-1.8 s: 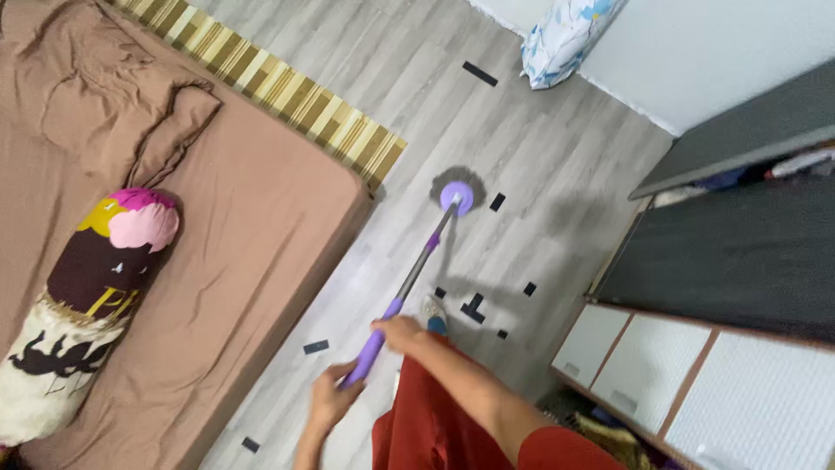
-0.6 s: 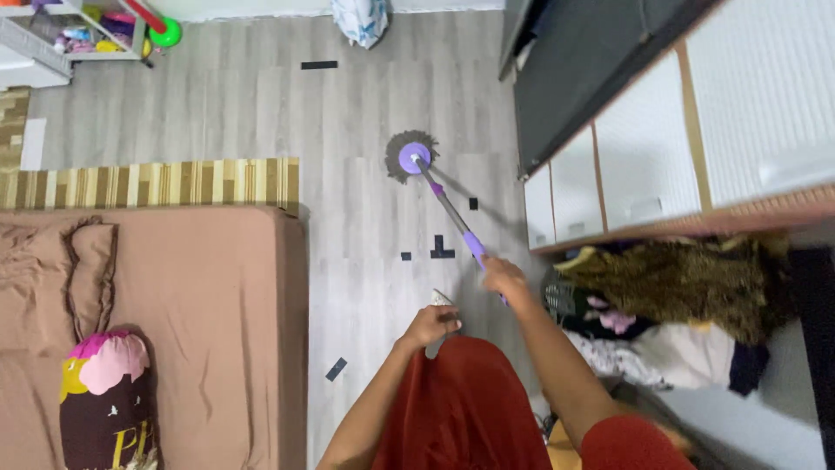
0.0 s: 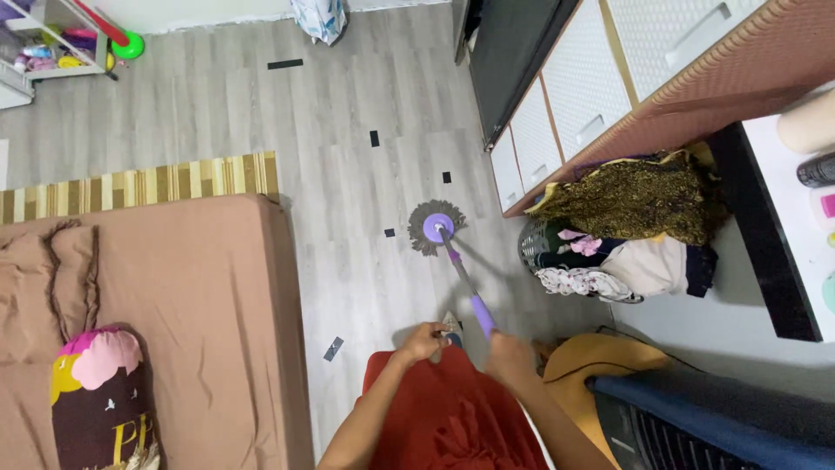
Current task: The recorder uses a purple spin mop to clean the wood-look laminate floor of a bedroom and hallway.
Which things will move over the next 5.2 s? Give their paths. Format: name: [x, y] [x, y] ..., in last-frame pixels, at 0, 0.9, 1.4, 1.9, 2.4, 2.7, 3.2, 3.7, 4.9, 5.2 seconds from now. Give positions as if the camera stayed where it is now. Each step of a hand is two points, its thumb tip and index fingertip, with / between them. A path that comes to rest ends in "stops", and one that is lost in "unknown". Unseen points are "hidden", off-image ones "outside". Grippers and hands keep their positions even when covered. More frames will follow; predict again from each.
purple spin mop: [455, 258] [505, 271] [492, 195] [493, 179] [421, 257] [423, 265] [452, 235] [460, 281] [515, 232] [503, 178]
left hand: [452, 341]/[451, 326] [463, 354]/[463, 340] [458, 346]/[458, 339] [458, 289]/[454, 270] [429, 262]/[395, 251] [431, 279]/[404, 253] [438, 284]/[438, 284] [450, 269]/[442, 277] [449, 319]/[443, 305] [430, 352]/[422, 333]
right hand: [493, 354]/[493, 342] [565, 382]/[560, 360] [523, 257]/[526, 259] [525, 188]/[517, 193] [636, 290]/[623, 303] [632, 303]/[623, 307] [543, 272]/[537, 271] [692, 379]/[694, 377] [559, 361]/[563, 332] [540, 267]/[540, 240]

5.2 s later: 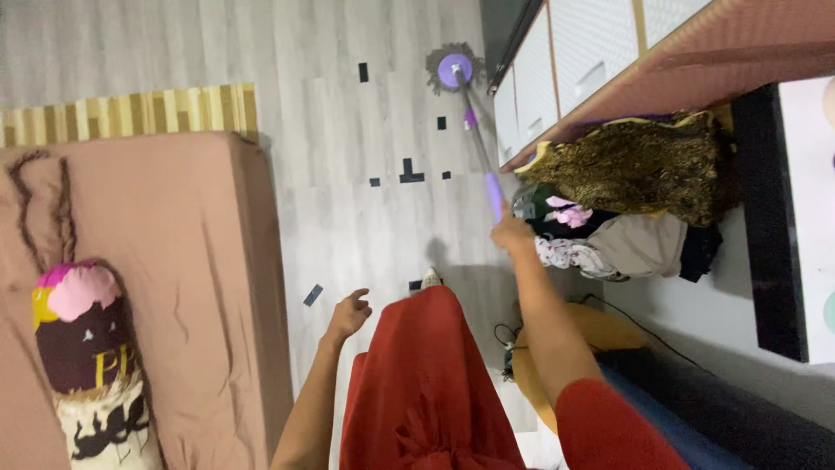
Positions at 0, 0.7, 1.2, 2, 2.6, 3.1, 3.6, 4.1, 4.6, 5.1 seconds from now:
purple spin mop: [471, 121] [446, 321] [420, 327] [399, 234] [506, 468] [507, 366] outside [415, 369] [382, 434] [306, 380]
left hand: [370, 308]/[367, 287] [359, 432]/[365, 417] [351, 433]/[360, 411] [367, 441]/[368, 420] outside outside outside outside outside outside
right hand: [501, 227]/[508, 197] outside/[487, 416] [499, 457]/[485, 413] [455, 320]/[452, 289] outside [526, 458]/[528, 428] outside outside/[470, 430] outside outside/[368, 421]

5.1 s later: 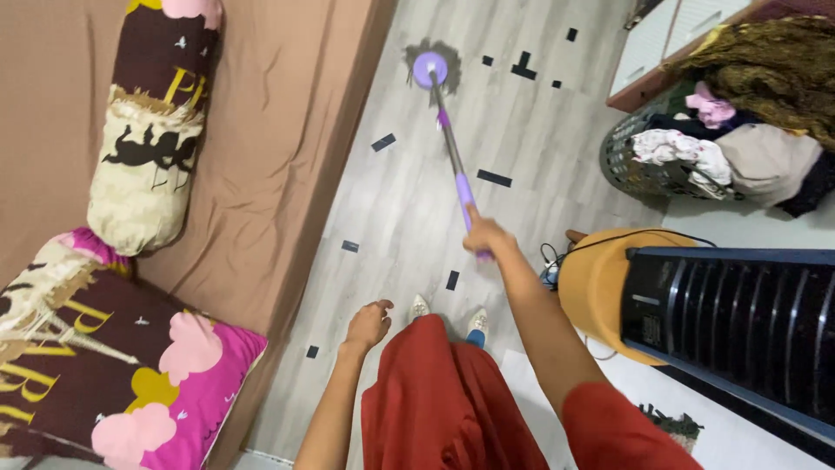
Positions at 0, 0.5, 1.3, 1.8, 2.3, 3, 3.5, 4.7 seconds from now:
purple spin mop: [444, 120] [341, 233] [367, 177] [408, 311] [519, 223] [519, 384] [575, 323] [453, 310]
left hand: [386, 319]/[391, 306] [284, 405]/[301, 394] [368, 293]/[352, 279] outside/[318, 459] [512, 378]/[512, 370] outside/[461, 447] [420, 469]/[427, 447] outside
right hand: [471, 243]/[472, 202] [309, 416]/[334, 352] [370, 273]/[356, 255] [350, 447]/[345, 433] [508, 340]/[517, 306] outside [562, 446]/[575, 404] [538, 402]/[522, 365]

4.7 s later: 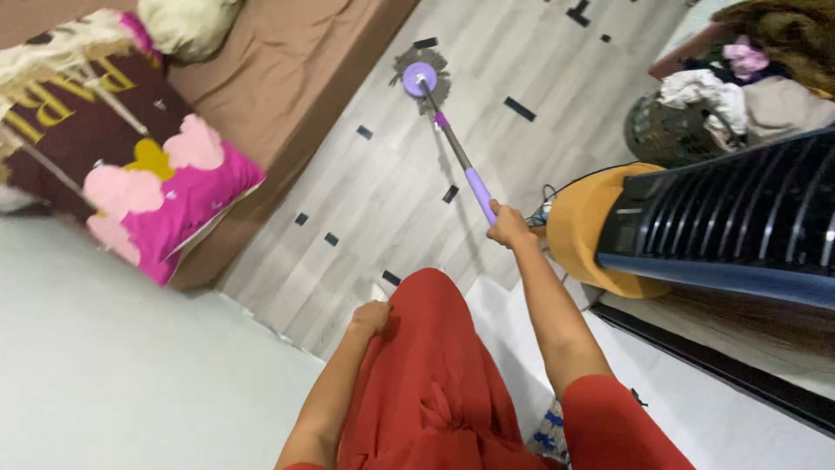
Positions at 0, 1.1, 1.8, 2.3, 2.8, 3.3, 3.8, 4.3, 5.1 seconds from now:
purple spin mop: [441, 121] [341, 245] [337, 303] [402, 408] [302, 392] [349, 465] [270, 413] outside outside
left hand: [392, 315]/[389, 311] [364, 420]/[370, 402] [437, 437]/[435, 420] [441, 446]/[435, 428] [441, 454]/[436, 437] outside outside outside outside
right hand: [493, 234]/[489, 203] [427, 322]/[413, 291] [443, 354]/[418, 319] [562, 455]/[515, 421] [427, 413]/[391, 385] outside [365, 409]/[348, 395] outside outside

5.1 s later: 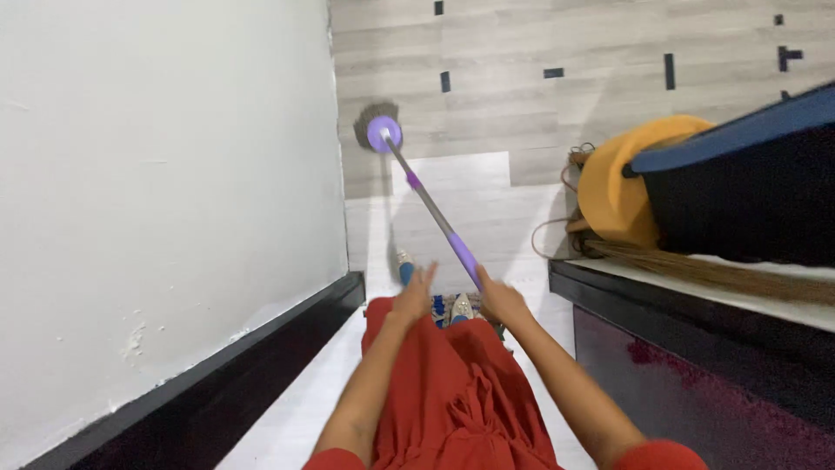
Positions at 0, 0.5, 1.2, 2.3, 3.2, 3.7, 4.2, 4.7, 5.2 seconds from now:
purple spin mop: [414, 181] [454, 251] [485, 331] [499, 384] [429, 406] [340, 431] [381, 427] outside outside
left hand: [428, 301]/[436, 259] [453, 358]/[462, 316] [457, 409]/[481, 383] outside/[515, 457] outside outside outside outside outside
right hand: [485, 296]/[479, 265] [527, 387]/[520, 348] outside/[530, 460] outside outside outside outside outside outside

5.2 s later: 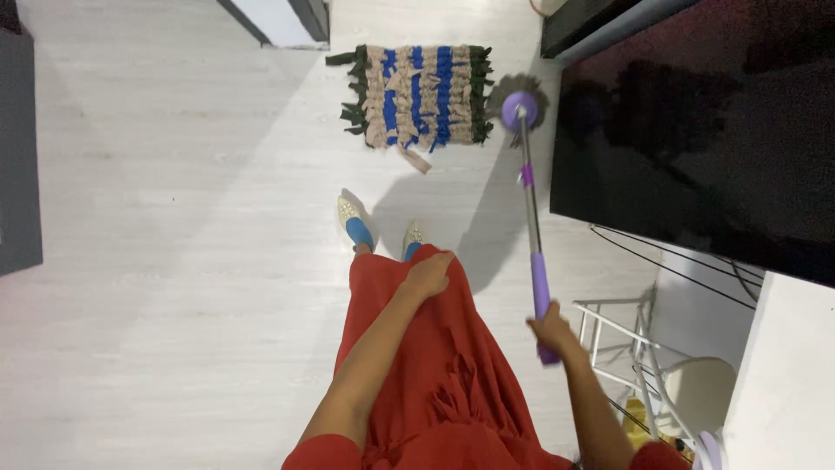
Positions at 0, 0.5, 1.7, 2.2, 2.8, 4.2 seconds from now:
purple spin mop: [527, 176] [489, 180] [360, 359] [436, 328] [347, 449] [351, 289]
left hand: [444, 279]/[452, 253] [425, 325]/[425, 294] [305, 437]/[307, 436] [396, 438]/[391, 422] outside [467, 327]/[439, 291]
right hand: [526, 319]/[550, 302] [473, 290]/[493, 253] [346, 377]/[339, 368] [422, 348]/[414, 347] [385, 466]/[379, 469] [479, 321]/[451, 289]

